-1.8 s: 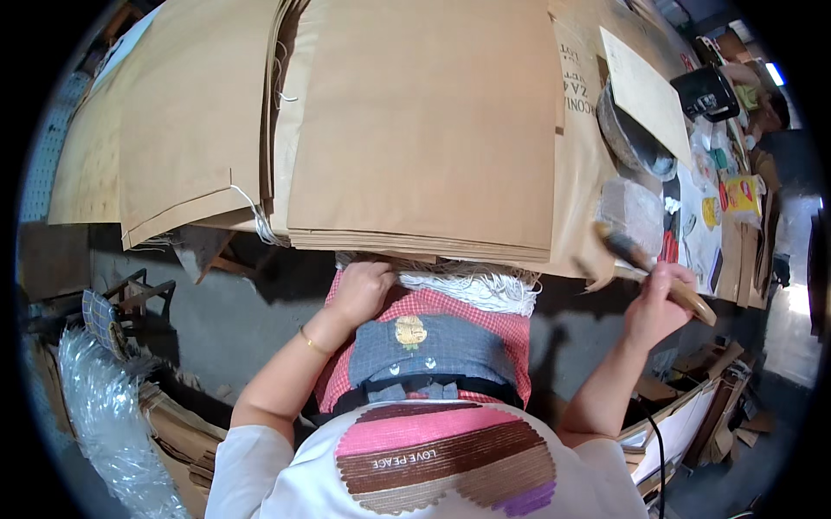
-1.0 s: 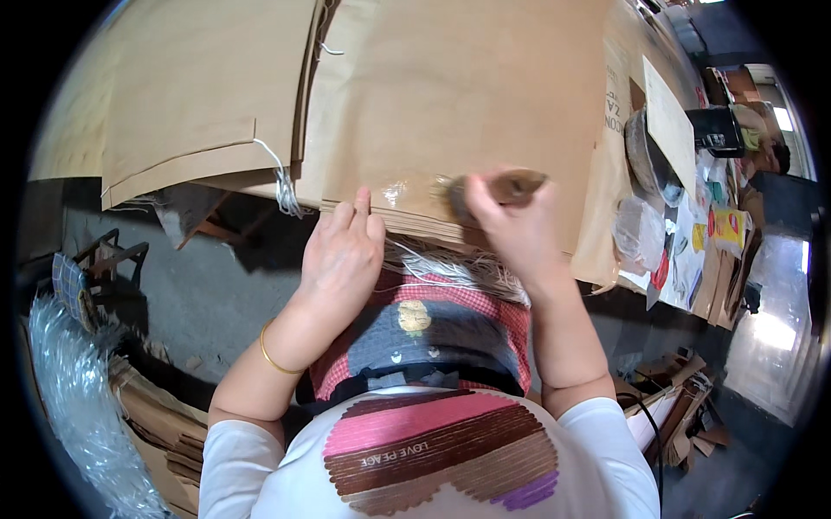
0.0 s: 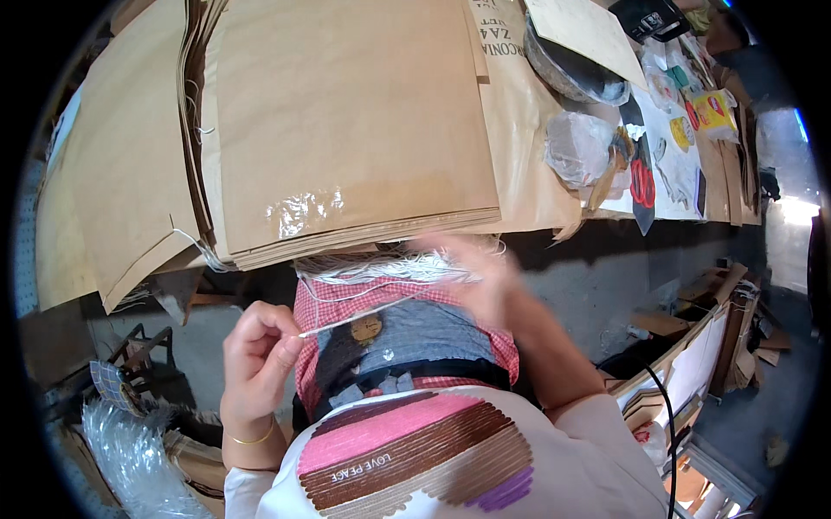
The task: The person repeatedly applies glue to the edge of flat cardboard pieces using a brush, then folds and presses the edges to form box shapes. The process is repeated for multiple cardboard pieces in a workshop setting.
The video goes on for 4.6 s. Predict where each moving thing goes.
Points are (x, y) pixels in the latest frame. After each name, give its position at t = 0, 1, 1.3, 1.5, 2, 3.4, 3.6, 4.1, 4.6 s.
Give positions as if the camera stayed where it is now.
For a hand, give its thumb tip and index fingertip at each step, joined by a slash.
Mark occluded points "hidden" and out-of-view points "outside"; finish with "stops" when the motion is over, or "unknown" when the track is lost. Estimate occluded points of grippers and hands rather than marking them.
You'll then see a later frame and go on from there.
wooden-handled glue brush: (608, 175) (608, 175) (608, 175) (608, 175) (608, 175) (608, 175) (608, 175) (615, 175) (624, 75)
flat brown paper bag: (348, 114) (348, 114) (347, 107) (344, 95) (344, 93) (119, 139) (140, 133) (127, 155) (127, 155)
white string: (357, 317) (378, 195) (357, 200) (393, 193) (483, 179) (214, 206) (192, 243) (188, 236) (183, 230)
left hand: (292, 335)/(285, 334) (259, 225)/(258, 220) (275, 242)/(281, 217) (268, 219)/(261, 209) (334, 244)/(294, 185) (96, 277)/(103, 285) (101, 281)/(97, 285) (347, 291)/(347, 279) (335, 291)/(336, 286)
right hand: (455, 277)/(439, 254) (475, 200)/(484, 182) (463, 193)/(461, 185) (456, 173)/(461, 175) (375, 232)/(391, 170) (206, 193)/(202, 169) (258, 266)/(240, 243) (620, 193)/(616, 171) (617, 65)/(621, 79)

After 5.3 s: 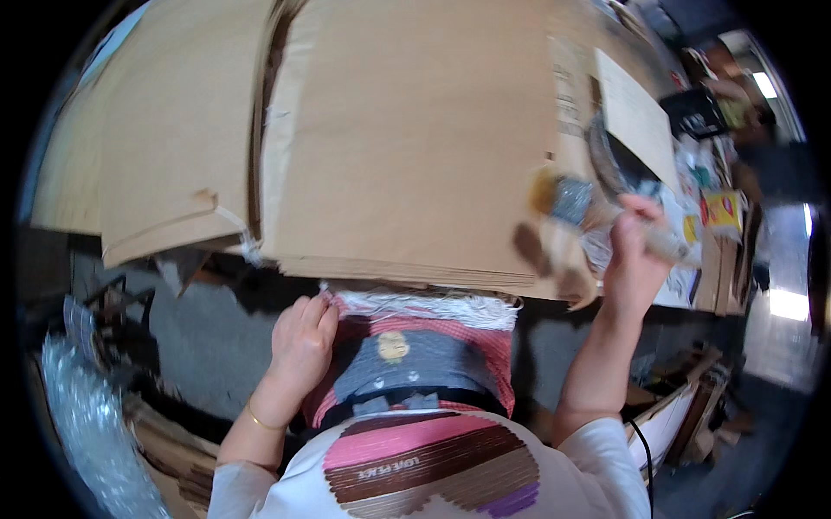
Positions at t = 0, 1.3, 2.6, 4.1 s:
wooden-handled glue brush: (610, 217) (533, 229) (628, 259) (628, 259)
white string: hidden hidden (431, 234) (513, 244)
left hand: (329, 323)/(331, 314) (307, 282)/(302, 286) (307, 231)/(305, 222) (327, 247)/(287, 200)
right hand: (613, 209)/(615, 203) (531, 224)/(536, 231) (517, 251)/(526, 248) (513, 241)/(540, 220)

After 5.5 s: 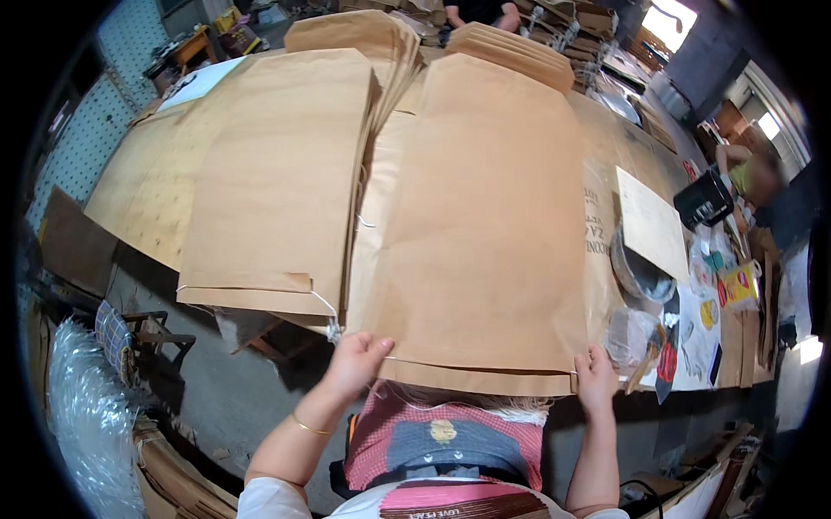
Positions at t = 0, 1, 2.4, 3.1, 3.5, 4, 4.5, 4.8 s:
wooden-handled glue brush: (647, 357) (641, 339) (561, 341) (648, 355) stops
flat brown paper bag: (483, 221) (292, 194) stops
white string: (571, 374) (319, 303) stops
white string: hidden hidden hidden (460, 423) (487, 368) (479, 342) stops
left hand: (387, 339)/(383, 343) (342, 373)/(342, 373) (380, 372)/(381, 366) (414, 416)/(407, 418) (370, 346)/(375, 340) (383, 321)/(385, 314) (387, 330)/(395, 321) (397, 344)/(405, 325)
right hand: (575, 359)/(575, 347) (628, 354)/(624, 333) (551, 333)/(558, 342) (586, 386)/(585, 367) (566, 381)/(560, 375) (553, 359)/(559, 353) (552, 359)/(561, 352) (542, 354)/(542, 349)

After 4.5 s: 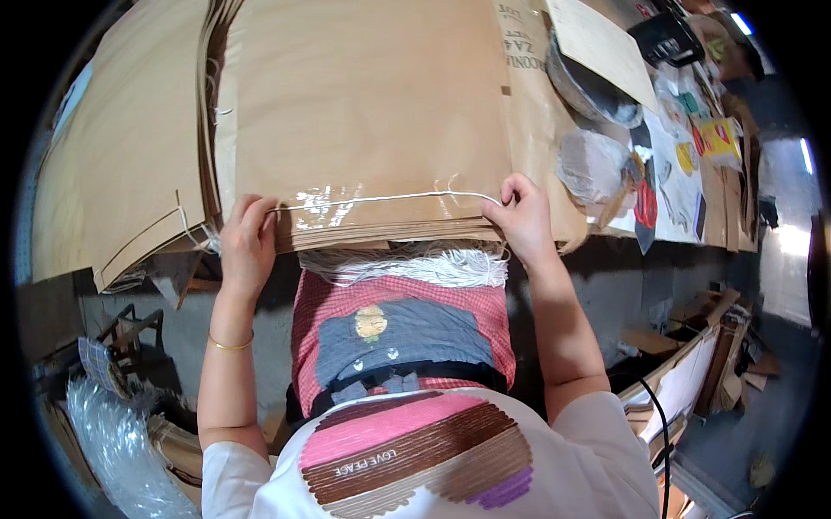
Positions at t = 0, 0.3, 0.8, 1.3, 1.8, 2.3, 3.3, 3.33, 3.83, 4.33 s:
wooden-handled glue brush: (623, 189) (623, 189) (623, 189) (623, 189) (623, 189) (623, 189) (664, 191) (673, 175) (647, 107) (612, 114)
flat brown paper bag: (370, 110) (368, 106) (366, 104) (370, 92) (361, 61) (168, 100) (141, 114) stops
white string: (387, 197) (377, 199) (492, 203) (485, 192) (529, 197) (297, 188) (195, 221) stops
left hand: (273, 218)/(277, 205) (287, 230)/(289, 204) (357, 236)/(338, 178) (306, 221)/(260, 180) (274, 213)/(241, 194) (117, 271)/(127, 273) (354, 283)/(354, 277) (352, 283)/(352, 278) (263, 260)/(259, 256) (329, 322)/(326, 319)
right hand: (493, 203)/(503, 191) (476, 198)/(475, 190) (393, 221)/(399, 171) (489, 188)/(511, 168) (535, 188)/(532, 166) (316, 157)/(313, 137) (652, 180)/(659, 177) (661, 165)/(665, 166) (650, 91)/(648, 111) (624, 112)/(624, 110)

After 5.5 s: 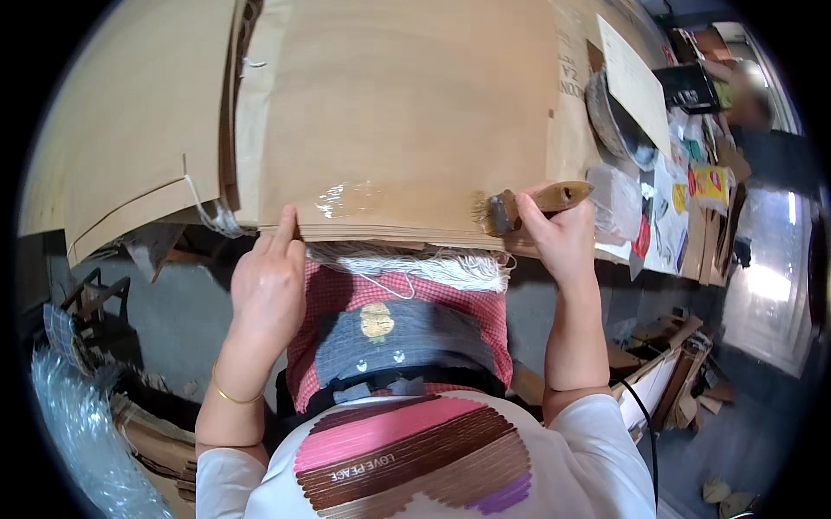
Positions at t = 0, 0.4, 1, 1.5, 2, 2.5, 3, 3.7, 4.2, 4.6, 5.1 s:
wooden-handled glue brush: (530, 204) (649, 197) (632, 223) stops
flat brown paper bag: (405, 114) (405, 114) (405, 114) (405, 114) (405, 114) (405, 114) (405, 114) (405, 114) (405, 114) (398, 85) (396, 92)
white string: hidden hidden (429, 361) (419, 195) (429, 200) (429, 203) (429, 203) (438, 202) (432, 203) (342, 197) (435, 202)
left hand: (292, 263)/(290, 259) (283, 263)/(277, 263) (231, 342)/(218, 336) (279, 194)/(277, 188) (280, 212)/(296, 192) (285, 213)/(300, 194) (283, 213)/(298, 195) (282, 213)/(296, 196) (289, 214)/(299, 196) (287, 219)/(279, 196) (275, 182)/(266, 180)
right hand: (520, 196)/(526, 205) (644, 201)/(643, 193) (485, 351)/(470, 342) (514, 205)/(518, 207) (506, 215)/(525, 218) (510, 220)/(535, 222) (510, 223)/(537, 224) (504, 223)/(538, 222) (508, 211)/(523, 204) (496, 196)/(496, 199) (492, 192)/(501, 189)

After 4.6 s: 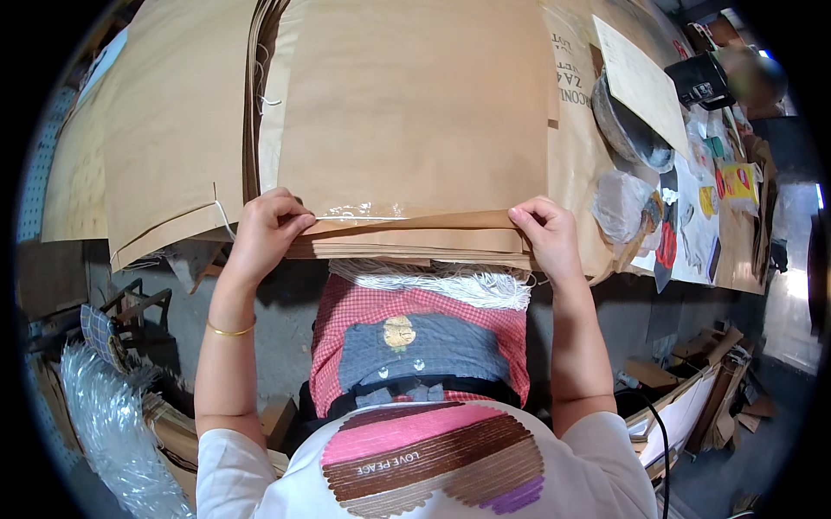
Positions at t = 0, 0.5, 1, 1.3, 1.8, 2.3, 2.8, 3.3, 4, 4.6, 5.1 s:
wooden-handled glue brush: (644, 231) (644, 231) (644, 231) (644, 231) (644, 231) (644, 231) (644, 231) (651, 257) (363, 208) (559, 214) (646, 245)
flat brown paper bag: (413, 114) (414, 120) (421, 114) (426, 98) (413, 78) (160, 107) (174, 127) stops
white string: (364, 218) (447, 222) (525, 229) (520, 227) (559, 262) (274, 193) (239, 209) stops
left hand: (317, 237)/(310, 216) (307, 204)/(299, 202) (332, 236)/(295, 186) (307, 214)/(290, 183) (310, 231)/(304, 233) (108, 248)/(116, 251) (185, 262)/(184, 259) (383, 288)/(384, 285) (321, 278)/(320, 268) (311, 277)/(308, 278) (346, 351)/(348, 347)
right hand: (512, 215)/(513, 218) (510, 211)/(519, 208) (504, 228)/(539, 198) (522, 219)/(543, 209) (559, 233)/(559, 215) (274, 163)/(273, 148) (596, 240)/(590, 221) (653, 247)/(659, 248) (358, 194)/(365, 203) (578, 190)/(573, 198) (477, 322)/(468, 292)

